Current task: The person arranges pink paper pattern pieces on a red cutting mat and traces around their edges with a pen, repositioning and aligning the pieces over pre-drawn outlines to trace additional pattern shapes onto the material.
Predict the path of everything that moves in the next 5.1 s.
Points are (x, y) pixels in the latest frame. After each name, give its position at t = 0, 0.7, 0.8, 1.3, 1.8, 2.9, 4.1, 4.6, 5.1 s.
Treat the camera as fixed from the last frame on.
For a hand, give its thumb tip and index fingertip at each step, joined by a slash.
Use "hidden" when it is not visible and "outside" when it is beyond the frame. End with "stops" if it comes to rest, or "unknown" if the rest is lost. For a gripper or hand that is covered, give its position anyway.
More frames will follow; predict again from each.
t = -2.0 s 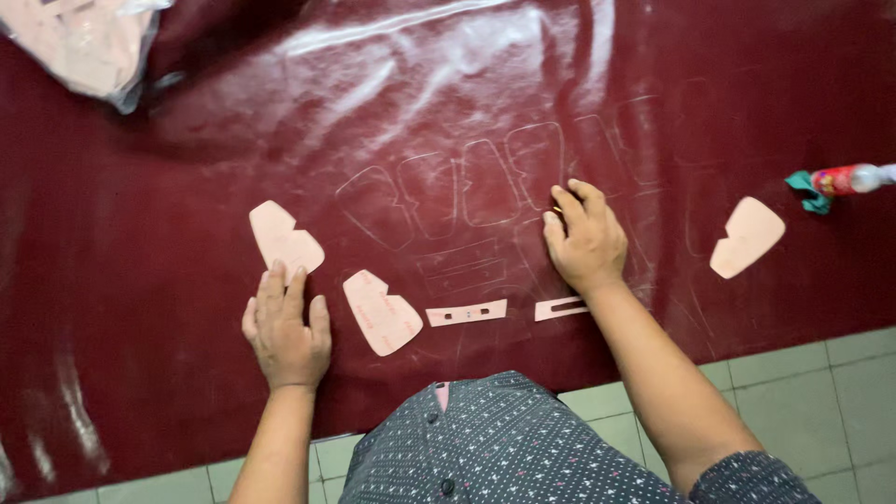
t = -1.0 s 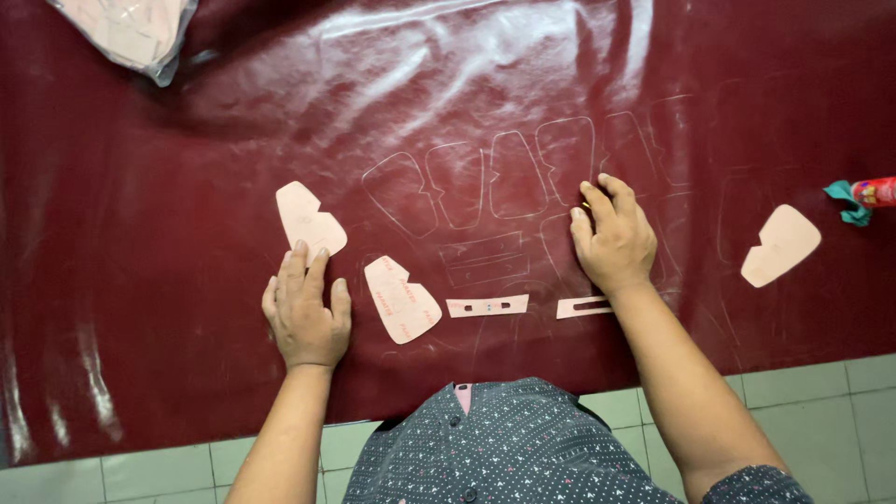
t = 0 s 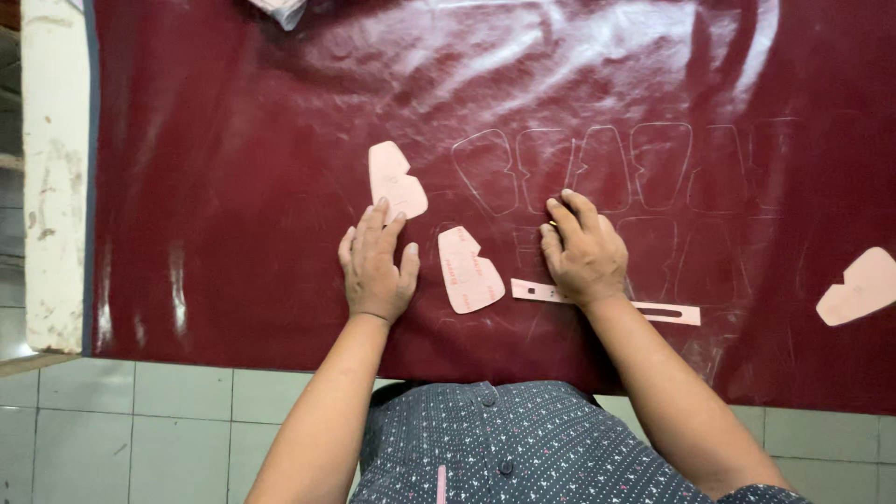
plain pink notched pattern piece: (395, 181) (356, 206) (371, 200) (384, 191) (378, 184) (374, 175) (377, 171) (374, 172) (355, 162)
pink strip with long slot: (661, 312) (661, 312) (661, 312) (661, 312) (661, 312) (661, 312) (659, 324) (581, 256) (453, 210)
left hand: (413, 249)/(400, 215) (343, 238)/(350, 208) (357, 233)/(363, 203) (344, 206)/(353, 174) (366, 217)/(367, 178) (360, 202)/(365, 167) (363, 197)/(369, 161) (352, 188)/(367, 161) (340, 185)/(348, 153)
right hand: (545, 228)/(550, 201) (551, 231)/(553, 208) (555, 230)/(557, 207) (557, 231)/(561, 208) (551, 231)/(553, 208) (533, 236)/(540, 216) (655, 336)/(693, 331) (588, 273)/(593, 259) (473, 226)/(478, 208)

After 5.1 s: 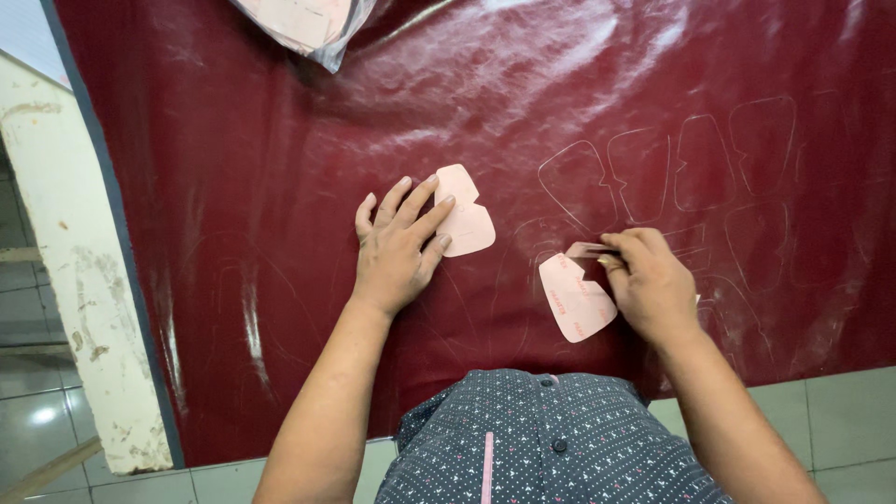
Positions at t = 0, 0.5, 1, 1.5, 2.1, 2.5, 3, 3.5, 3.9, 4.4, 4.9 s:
plain pink notched pattern piece: (462, 211) (443, 205) (477, 174) (480, 170) (450, 199) (447, 197) (440, 201) (444, 200) stops
pink strip with long slot: (599, 252) (615, 244) (619, 229) (621, 227) (621, 227) (621, 228) stops
left hand: (447, 239)/(450, 202) (428, 231)/(432, 196) (461, 204)/(467, 168) (465, 199)/(469, 164) (435, 228)/(439, 194) (439, 242)/(436, 207) (459, 287)/(451, 246) (465, 288)/(456, 246) (427, 237)/(426, 198) (428, 232)/(434, 199) (423, 225)/(433, 200)
right hand: (606, 258)/(607, 237) (636, 257)/(654, 233) (638, 244)/(653, 231) (643, 240)/(656, 229) (641, 242)/(653, 230) (642, 242)/(653, 236) (644, 249)/(654, 243) stops

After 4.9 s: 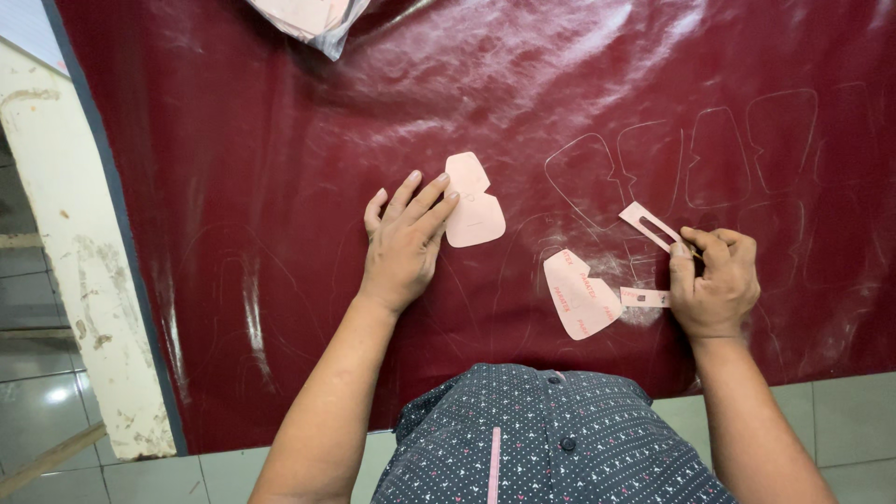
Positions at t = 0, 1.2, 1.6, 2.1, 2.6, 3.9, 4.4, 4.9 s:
plain pink notched pattern piece: (472, 202) (473, 208) (475, 210) (467, 215) (471, 208) (480, 218) (481, 218) (482, 227)
left hand: (445, 224)/(456, 197) (449, 236)/(461, 213) (454, 238)/(462, 213) (461, 221)/(453, 216) (479, 244)/(468, 236) (488, 257)/(473, 207) (462, 241)/(461, 204) (478, 268)/(463, 205)
right hand: (676, 246)/(687, 238) (679, 266)/(696, 247) (688, 257)/(698, 252) (690, 255)/(704, 250) stops

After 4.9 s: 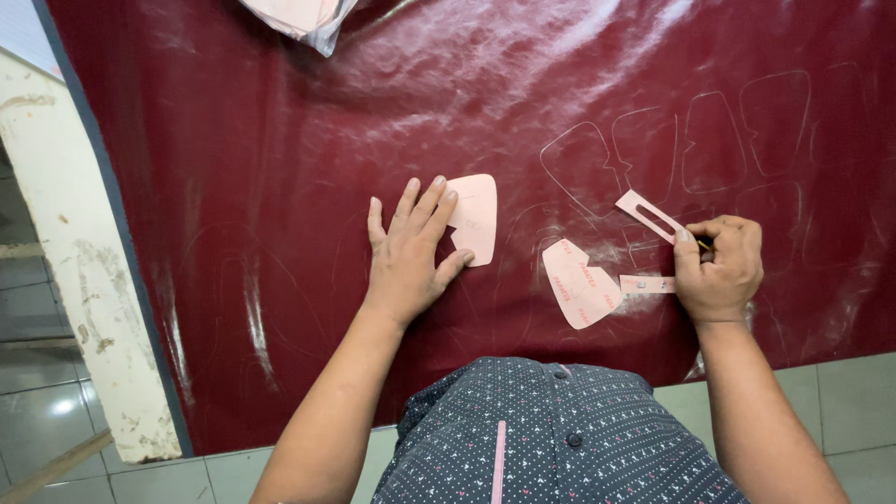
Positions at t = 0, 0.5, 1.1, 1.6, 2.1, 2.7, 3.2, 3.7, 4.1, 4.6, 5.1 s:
left hand: (468, 257)/(450, 194) (468, 254)/(446, 191) (468, 256)/(450, 200) (475, 270)/(457, 214) (390, 390)/(351, 361) (391, 385)/(353, 358) (378, 317)/(355, 275) (307, 260)/(262, 226) stops
right hand: (682, 232)/(694, 237) (679, 233)/(692, 237) (684, 232)/(697, 234) (696, 253)/(717, 244) (666, 376)/(676, 361) (662, 361)/(671, 351) (658, 342)/(674, 346) (665, 339)/(681, 346) stops

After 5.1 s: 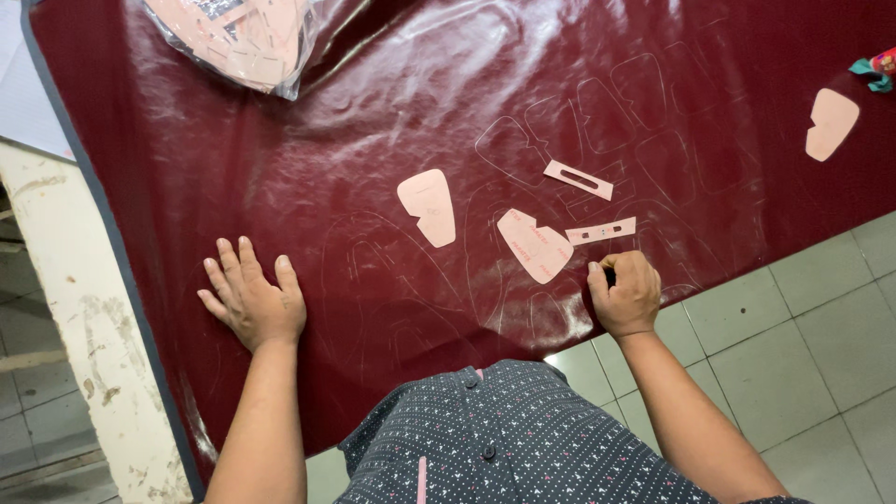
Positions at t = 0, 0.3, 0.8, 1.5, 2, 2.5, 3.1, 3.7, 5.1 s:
left hand: (282, 260)/(240, 241) (283, 259)/(241, 241) (282, 259)/(240, 240) (284, 260)/(242, 241) (289, 265)/(244, 240) (290, 262)/(244, 238) (288, 259)/(245, 236) (287, 257)/(244, 235) (419, 231)/(399, 188)
right hand: (591, 263)/(605, 263) (591, 263)/(604, 264) (589, 262)/(603, 264) (592, 263)/(605, 266) (592, 261)/(605, 262) (640, 153)/(653, 142) (556, 148)/(563, 128) (558, 150)/(564, 128) (476, 233)/(475, 218)

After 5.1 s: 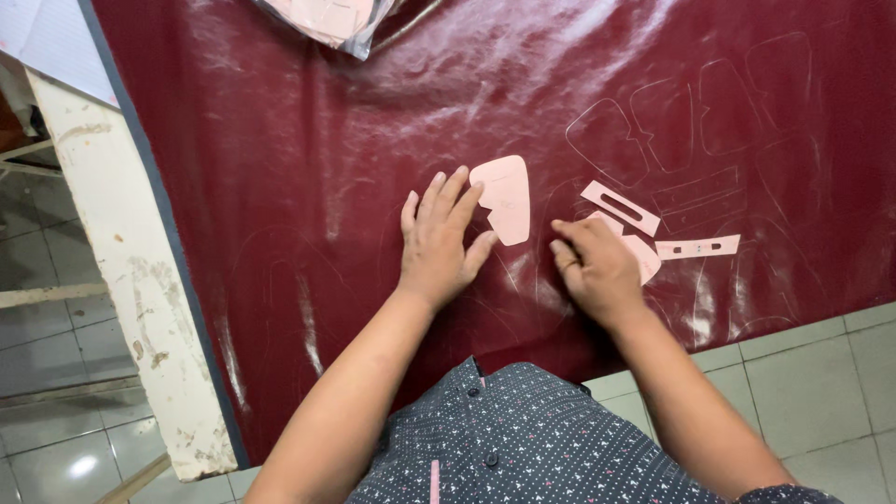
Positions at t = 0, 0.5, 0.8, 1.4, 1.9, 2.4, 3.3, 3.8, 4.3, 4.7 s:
left hand: (492, 236)/(476, 184) (506, 241)/(485, 187) (506, 243)/(485, 190) (488, 233)/(488, 192) (501, 242)/(487, 197) (500, 242)/(486, 196) (494, 234)/(484, 191) (504, 245)/(486, 189) (503, 242)/(485, 189) (503, 242)/(495, 198)
right hand: (556, 245)/(558, 227) (544, 252)/(543, 232) (541, 254)/(539, 232) (537, 255)/(536, 233) (537, 256)/(536, 233) (561, 243)/(563, 229) (537, 260)/(539, 244) (534, 263)/(530, 243) stops

